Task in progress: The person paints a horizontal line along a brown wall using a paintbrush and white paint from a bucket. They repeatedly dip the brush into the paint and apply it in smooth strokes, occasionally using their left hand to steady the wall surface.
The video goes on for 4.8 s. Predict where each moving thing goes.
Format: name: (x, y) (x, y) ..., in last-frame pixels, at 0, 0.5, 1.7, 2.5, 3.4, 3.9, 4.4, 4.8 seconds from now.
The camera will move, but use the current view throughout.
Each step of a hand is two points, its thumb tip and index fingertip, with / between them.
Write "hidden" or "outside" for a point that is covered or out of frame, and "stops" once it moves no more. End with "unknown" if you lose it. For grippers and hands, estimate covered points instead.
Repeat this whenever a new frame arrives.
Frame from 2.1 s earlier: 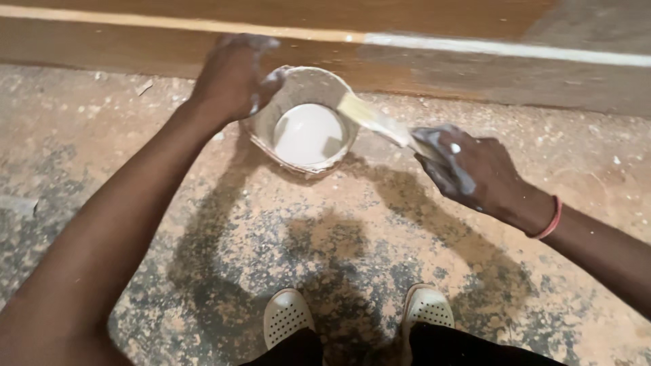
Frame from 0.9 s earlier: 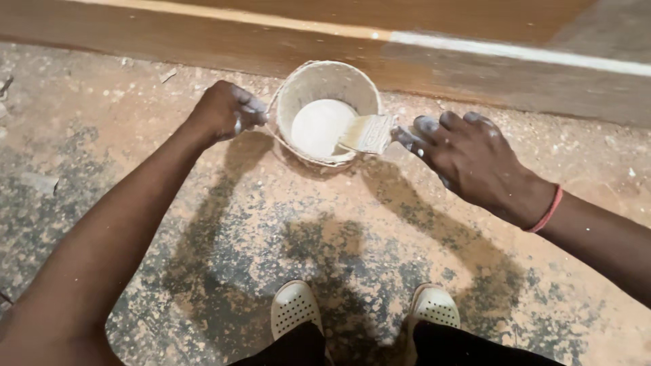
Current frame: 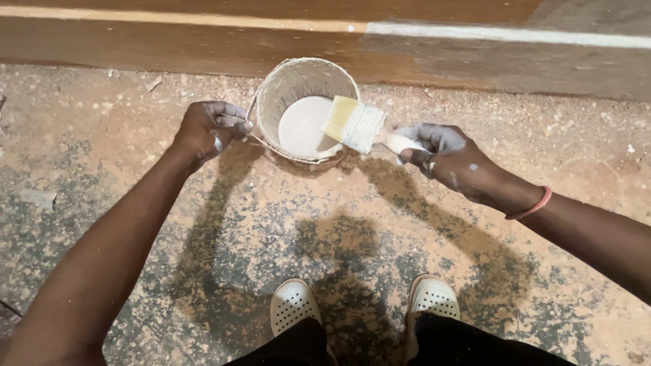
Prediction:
wide paintbrush with pale bristles: (366, 129) (384, 139) (415, 105) (376, 87) (380, 89) (388, 94) (373, 81) (466, 101)
left hand: (248, 129)/(244, 123) (239, 132)/(242, 120) (273, 40)/(273, 36) (329, 32)/(320, 42) (324, 29)/(311, 45) stops
right hand: (402, 153)/(395, 148) (421, 167)/(410, 160) (427, 128)/(422, 140) (383, 113)/(386, 116) (382, 127)/(382, 117) (383, 133)/(386, 117) (382, 114)/(381, 115) (442, 132)/(448, 120)

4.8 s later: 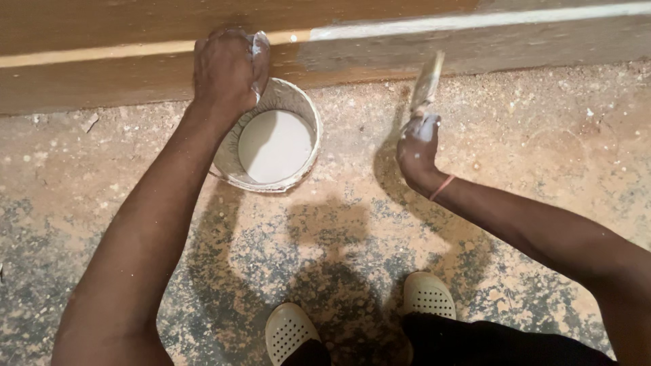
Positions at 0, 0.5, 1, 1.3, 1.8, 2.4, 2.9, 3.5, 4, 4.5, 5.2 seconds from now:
wide paintbrush with pale bristles: (424, 94) (347, 88) (390, 99) (332, 106) (455, 107) (328, 108) (461, 100) (337, 112) (512, 99) (386, 103) (359, 101)
left hand: (260, 43)/(249, 59) (260, 50)/(249, 62) (264, 51)/(253, 60) (263, 53)/(253, 62) (259, 55)/(250, 61) (259, 57)/(250, 62) (258, 54)/(248, 60) (258, 52)/(252, 59) (256, 61)/(247, 68) (254, 58)/(243, 65) (257, 63)/(250, 71)
right hand: (406, 128)/(410, 115) (358, 112)/(357, 105) (378, 128)/(372, 119) (344, 135)/(334, 126) (432, 131)/(428, 122) (338, 129)/(332, 131) (443, 121)/(437, 119) (350, 136)/(340, 134) (502, 111)/(496, 108) (399, 137)/(400, 132) (362, 120)/(354, 117)

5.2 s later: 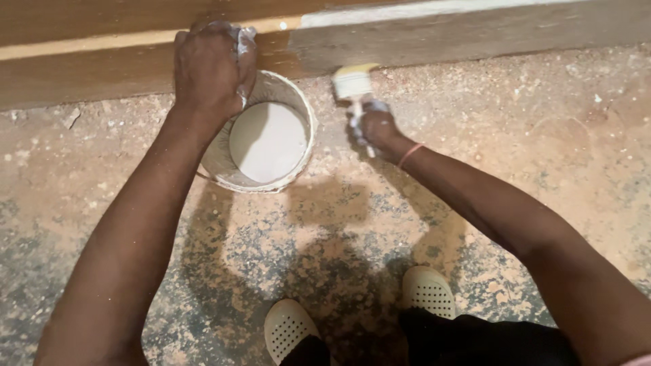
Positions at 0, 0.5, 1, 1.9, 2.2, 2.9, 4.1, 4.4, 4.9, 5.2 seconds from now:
wide paintbrush with pale bristles: (354, 89) (320, 102) (369, 101) (393, 165) (396, 160) (281, 231) (336, 225) (374, 214) (366, 212) (372, 202)
small white paint bucket: (259, 132) (259, 132) (259, 132) (242, 166) (257, 220) (267, 234) (254, 241) stops
left hand: (243, 53)/(236, 61) (244, 66)/(240, 59) (189, 110)/(169, 81) (222, 148)/(157, 120) (242, 196)/(188, 166) (207, 259)/(208, 238) (222, 216)/(233, 168) (259, 207)/(276, 168) (252, 201)/(252, 154) (246, 207)/(246, 161)
right hand: (357, 109)/(349, 106) (332, 109)/(328, 119) (359, 115)/(353, 120) (413, 181)/(414, 189) (416, 178)/(419, 188) (318, 212)/(314, 216) (400, 204)/(363, 202) (449, 207)/(426, 196) (409, 208)/(398, 210) (411, 198)/(409, 205)

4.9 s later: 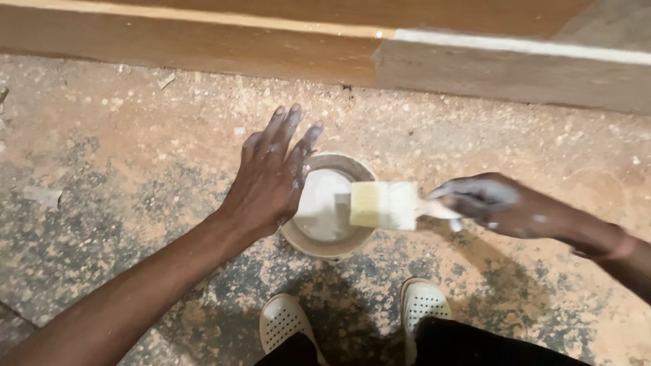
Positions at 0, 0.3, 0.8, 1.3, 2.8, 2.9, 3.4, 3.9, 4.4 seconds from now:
wide paintbrush with pale bristles: (400, 205) (408, 197) (460, 123) (413, 48) (418, 32) (444, 25) (560, 56) (486, 31) (573, 27)
left hand: (303, 170)/(316, 125) (297, 174)/(310, 130) (330, 114)/(326, 52) outside outside outside outside outside outside
right hand: (445, 207)/(430, 209) (448, 197)/(441, 206) (495, 141)/(479, 152) (428, 74)/(417, 79) (432, 56)/(423, 62) (456, 49)/(447, 55) (537, 85)/(535, 83) (486, 65)/(481, 64) (561, 53)/(546, 56)

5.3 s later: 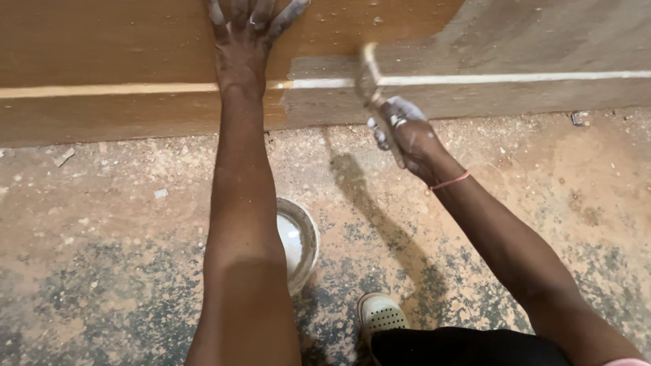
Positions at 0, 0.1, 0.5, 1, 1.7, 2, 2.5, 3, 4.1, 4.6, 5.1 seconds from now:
wide paintbrush with pale bristles: (371, 86) (359, 87) (465, 81) (392, 69) (351, 94) (435, 76) (353, 87) (412, 97) (315, 68) (304, 89) (310, 68)
left hand: (239, 52)/(299, 2) (240, 50)/(299, 2) (236, 46)/outside (239, 63)/outside (241, 48)/outside (242, 47)/outside (244, 51)/outside (238, 52)/outside unknown
right hand: (384, 101)/(374, 107) (382, 104)/(371, 110) (461, 91)/(448, 95) (403, 90)/(393, 94) (366, 108)/(360, 117) (435, 95)/(430, 98) (362, 103)/(350, 107) (401, 114)/(401, 117) (334, 85)/(333, 92) (323, 101)/(324, 110) (321, 97)/(332, 97)

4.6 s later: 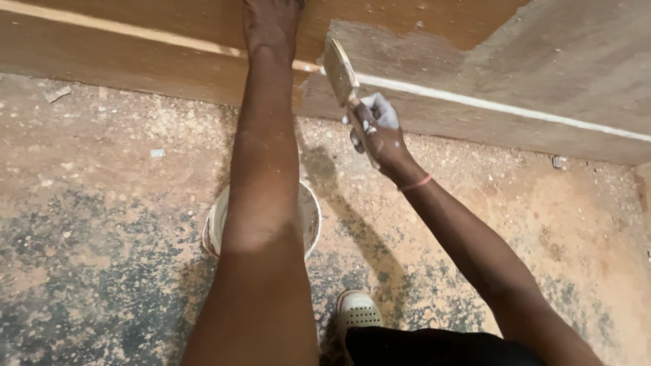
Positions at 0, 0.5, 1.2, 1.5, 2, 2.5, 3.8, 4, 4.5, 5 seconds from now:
wide paintbrush with pale bristles: (346, 84) (365, 64) (443, 74) (349, 69) (453, 78) (360, 65) (448, 70) (514, 97) (422, 66) (532, 88)
right hand: (362, 101)/(360, 109) (369, 95)/(378, 97) (420, 95)/(440, 96) (355, 98)/(370, 95) (439, 98)/(453, 103) (367, 98)/(380, 90) (447, 100)/(457, 100) (494, 109)/(508, 114) (427, 96)/(440, 94) (510, 99)/(530, 105)

